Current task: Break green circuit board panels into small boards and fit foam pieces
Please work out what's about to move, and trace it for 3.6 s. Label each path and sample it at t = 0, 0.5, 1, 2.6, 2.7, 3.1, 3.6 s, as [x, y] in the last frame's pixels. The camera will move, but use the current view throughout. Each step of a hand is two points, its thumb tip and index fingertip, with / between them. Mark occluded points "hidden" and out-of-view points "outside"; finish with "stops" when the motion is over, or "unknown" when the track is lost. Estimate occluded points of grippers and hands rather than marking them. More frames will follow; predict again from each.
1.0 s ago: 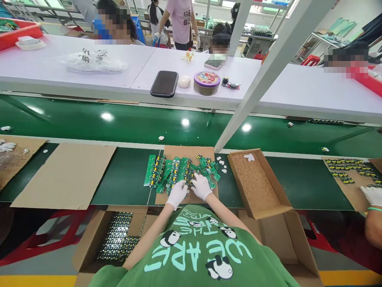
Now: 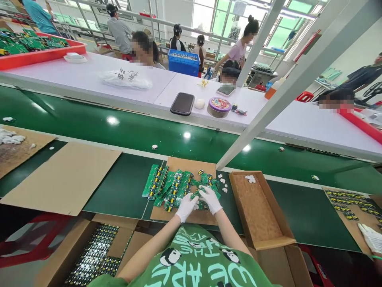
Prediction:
green circuit board strip: [174, 189] [174, 189] [176, 187] [187, 199] [188, 198] [192, 194] [195, 190]
left hand: [200, 195]/[197, 199] [189, 189]/[183, 182] [174, 197]/[172, 188] [184, 192]/[187, 193] [185, 192]/[187, 191] [192, 197]/[190, 198] [193, 190]/[192, 191]
right hand: [199, 191]/[199, 187] [201, 192]/[205, 184] [197, 192]/[198, 183] [195, 187]/[198, 177] [193, 191]/[194, 181] [196, 189]/[196, 185] [199, 185]/[198, 180]

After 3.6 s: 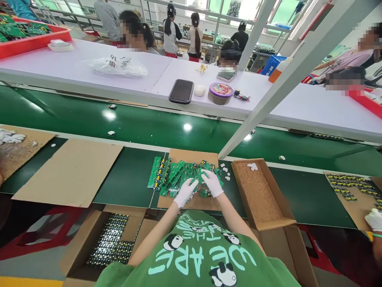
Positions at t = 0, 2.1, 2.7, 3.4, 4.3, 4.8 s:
green circuit board strip: hidden [171, 197] [179, 198] [185, 193] [193, 186] [194, 183]
left hand: [197, 180]/[196, 180] [171, 195]/[168, 191] [179, 195]/[176, 191] unknown
right hand: [202, 174]/[201, 170] [206, 197]/[201, 192] [196, 200]/[199, 199] [217, 204]/[215, 201] [202, 175]/[203, 165] [197, 176]/[196, 170]

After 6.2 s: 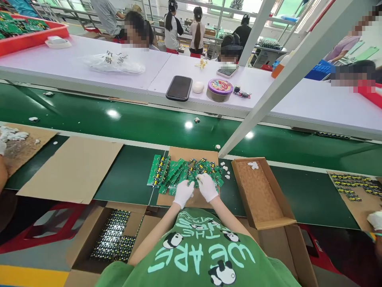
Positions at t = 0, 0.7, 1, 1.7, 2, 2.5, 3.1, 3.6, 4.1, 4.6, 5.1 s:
green circuit board strip: hidden [183, 179] [183, 179] [198, 182] [191, 185] [184, 181] [188, 184] [191, 182] [195, 176] [197, 178] hidden
left hand: [194, 180]/[193, 185] [182, 195]/[182, 199] [178, 192]/[178, 191] [193, 191]/[190, 193] [186, 190]/[182, 197] [180, 185]/[175, 194] [183, 179]/[183, 182] [191, 184]/[184, 178] [192, 177]/[188, 177] [194, 184]/[195, 177] [182, 179]/[179, 173]
right hand: [198, 180]/[197, 175] [185, 205]/[182, 199] [191, 201]/[188, 200] [206, 171]/[202, 169] [193, 177]/[196, 177] [187, 174]/[191, 172] [190, 178]/[191, 180] [194, 183]/[192, 180] [196, 172]/[200, 165] [199, 173]/[197, 166] [202, 169]/[202, 165]

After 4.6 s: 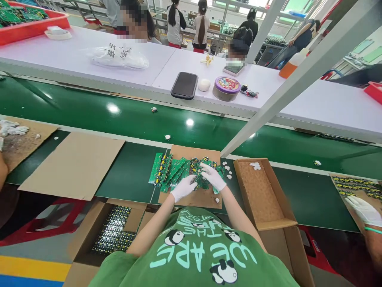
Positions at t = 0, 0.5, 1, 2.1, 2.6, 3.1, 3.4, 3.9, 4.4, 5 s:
green circuit board strip: hidden [183, 173] [197, 183] [195, 184] [198, 172] hidden hidden hidden hidden hidden
green circuit board strip: hidden hidden hidden hidden hidden [176, 173] [181, 173] [197, 180] [192, 181] [191, 180]
left hand: [197, 184]/[197, 177] [185, 178]/[181, 173] [193, 184]/[191, 181] [195, 184]/[192, 181] [193, 174]/[189, 167] [179, 171]/[174, 168] [183, 174]/[178, 167] [193, 185]/[191, 181] [187, 184]/[184, 192] [188, 181]/[185, 192]
right hand: [202, 173]/[199, 165] [205, 169]/[204, 165] [203, 178]/[199, 173] [196, 183]/[195, 178] [203, 175]/[204, 169] [203, 182]/[203, 175] [205, 179]/[204, 173] [204, 172]/[201, 171] [200, 170]/[202, 162] [196, 173]/[201, 162]

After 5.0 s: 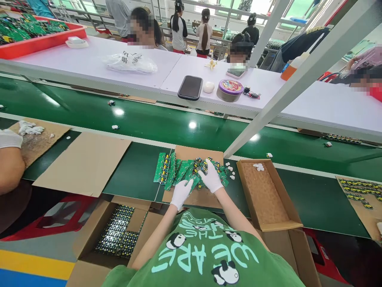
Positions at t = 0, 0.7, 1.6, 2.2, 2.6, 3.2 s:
green circuit board strip: [195, 179] [197, 178] [201, 179] [202, 168] hidden hidden
green circuit board strip: hidden hidden hidden hidden [184, 171] [201, 178]
left hand: [192, 179]/[189, 190] [196, 182]/[196, 181] [197, 180]/[197, 179] [199, 173]/[196, 170] [185, 175]/[185, 166] [199, 183]/[195, 172]
right hand: [200, 172]/[204, 161] [200, 179]/[198, 173] [203, 178]/[202, 173] [207, 171]/[208, 164] [207, 180]/[204, 175] [203, 176]/[202, 172]

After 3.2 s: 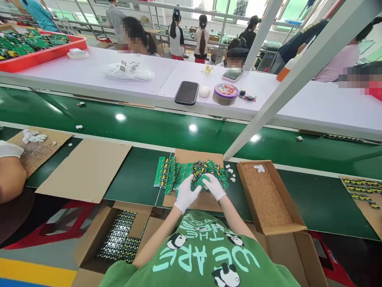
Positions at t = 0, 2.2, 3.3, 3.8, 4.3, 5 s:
green circuit board strip: hidden [187, 179] [205, 186] [196, 183] [189, 179] [185, 174]
left hand: [199, 187]/[194, 176] [188, 191]/[189, 192] [195, 197]/[191, 200] [193, 189]/[191, 195] [184, 183]/[184, 191] [184, 177]/[184, 178]
right hand: [203, 179]/[202, 175] [207, 185]/[208, 176] [215, 171]/[208, 172] [200, 175]/[198, 171] [193, 168]/[191, 165] [189, 166]/[189, 163]

